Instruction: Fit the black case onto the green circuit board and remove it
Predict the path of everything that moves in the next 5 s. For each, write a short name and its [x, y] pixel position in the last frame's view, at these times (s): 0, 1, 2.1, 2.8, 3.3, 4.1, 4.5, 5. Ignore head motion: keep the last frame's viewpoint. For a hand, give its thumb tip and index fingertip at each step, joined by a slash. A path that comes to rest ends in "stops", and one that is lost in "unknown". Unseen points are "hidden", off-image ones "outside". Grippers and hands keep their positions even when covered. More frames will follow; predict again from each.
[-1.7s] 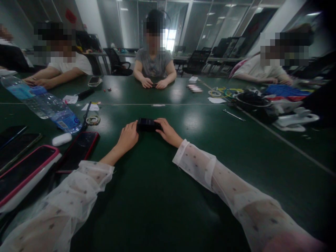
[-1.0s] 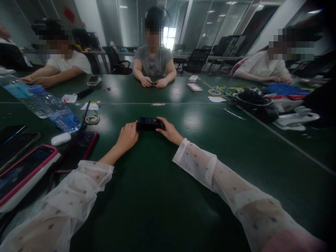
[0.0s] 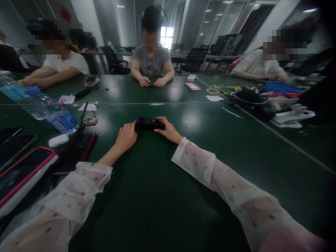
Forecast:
black rectangular case: [151, 123] [150, 124] [150, 124] [150, 124] [150, 124] [151, 124] [151, 122] [161, 112]
right hand: [156, 130]/[156, 119] [156, 130]/[156, 119] [156, 130]/[156, 119] [156, 130]/[156, 119] [156, 130]/[156, 119] [156, 130]/[156, 119] [156, 129]/[157, 118] [162, 120]/[169, 112]

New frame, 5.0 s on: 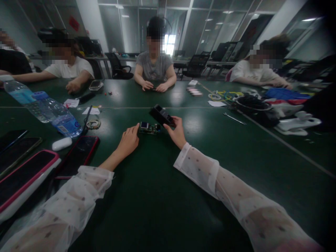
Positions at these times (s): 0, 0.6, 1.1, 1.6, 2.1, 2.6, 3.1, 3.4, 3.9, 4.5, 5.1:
black rectangular case: [163, 117] [175, 120] [175, 120] [174, 121] [165, 116] [153, 126] stops
right hand: [164, 125]/[171, 118] [173, 126]/[182, 119] [173, 126]/[182, 119] [175, 126]/[181, 119] [167, 123]/[175, 116] [157, 133]/[159, 122] [156, 135]/[158, 125] [156, 135]/[158, 121] [159, 130]/[157, 122] [158, 129]/[157, 122] [157, 132]/[159, 121]

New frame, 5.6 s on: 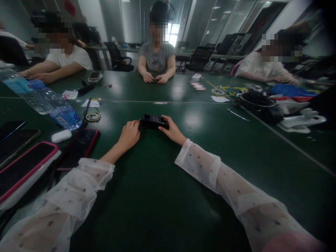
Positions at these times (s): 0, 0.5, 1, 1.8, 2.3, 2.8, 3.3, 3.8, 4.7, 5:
black rectangular case: [155, 121] [156, 121] [157, 121] [176, 112] [181, 118] [180, 118] [180, 118] [180, 118] [185, 114] [168, 113]
right hand: [160, 128]/[161, 116] [159, 128]/[161, 115] [159, 128]/[161, 118] [176, 120]/[184, 111] [180, 122]/[191, 115] [178, 122]/[187, 116] [179, 123]/[187, 117] [180, 123]/[187, 117] [184, 120]/[192, 113] [171, 121]/[177, 111]

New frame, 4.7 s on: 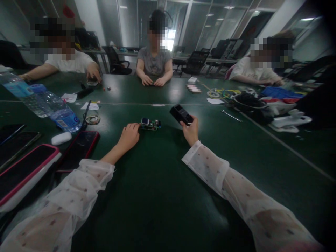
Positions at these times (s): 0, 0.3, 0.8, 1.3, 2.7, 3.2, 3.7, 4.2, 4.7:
black rectangular case: [182, 115] [166, 115] [155, 117] [151, 124] [152, 124] [152, 124] [153, 123] [159, 115] [171, 118]
right hand: [181, 122]/[188, 115] [168, 122]/[175, 113] [159, 124]/[162, 114] [156, 131]/[155, 119] [156, 131]/[156, 119] [156, 131]/[157, 119] [156, 130]/[158, 120] [161, 123]/[167, 114] [172, 123]/[178, 116]

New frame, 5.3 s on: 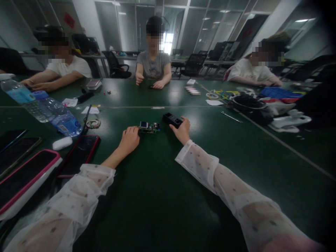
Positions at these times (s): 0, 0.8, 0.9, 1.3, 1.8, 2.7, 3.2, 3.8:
black rectangular case: [173, 120] [167, 116] [159, 118] [153, 123] [152, 127] stops
left hand: [137, 134]/[140, 130] [137, 134]/[139, 125] [137, 134]/[137, 122] [136, 134]/[137, 118] [138, 134]/[140, 126] [138, 135]/[139, 129] [138, 134]/[139, 127] [138, 134]/[139, 123]
right hand: [171, 125]/[181, 117] [169, 123]/[175, 113] [163, 126]/[168, 114] [158, 129]/[160, 117] [155, 133]/[156, 122] stops

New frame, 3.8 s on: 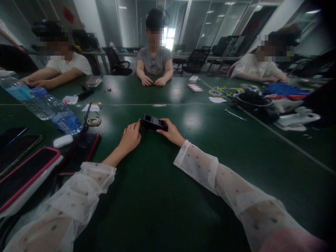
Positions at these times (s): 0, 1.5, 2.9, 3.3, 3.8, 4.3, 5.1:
black rectangular case: [155, 124] [184, 119] [181, 111] [158, 116] [152, 122] [152, 125] [153, 125]
right hand: [157, 131]/[159, 121] [183, 123]/[195, 116] [181, 119]/[189, 112] [161, 123]/[165, 112] [159, 127]/[159, 116] [157, 131]/[157, 120] [157, 131]/[157, 120]

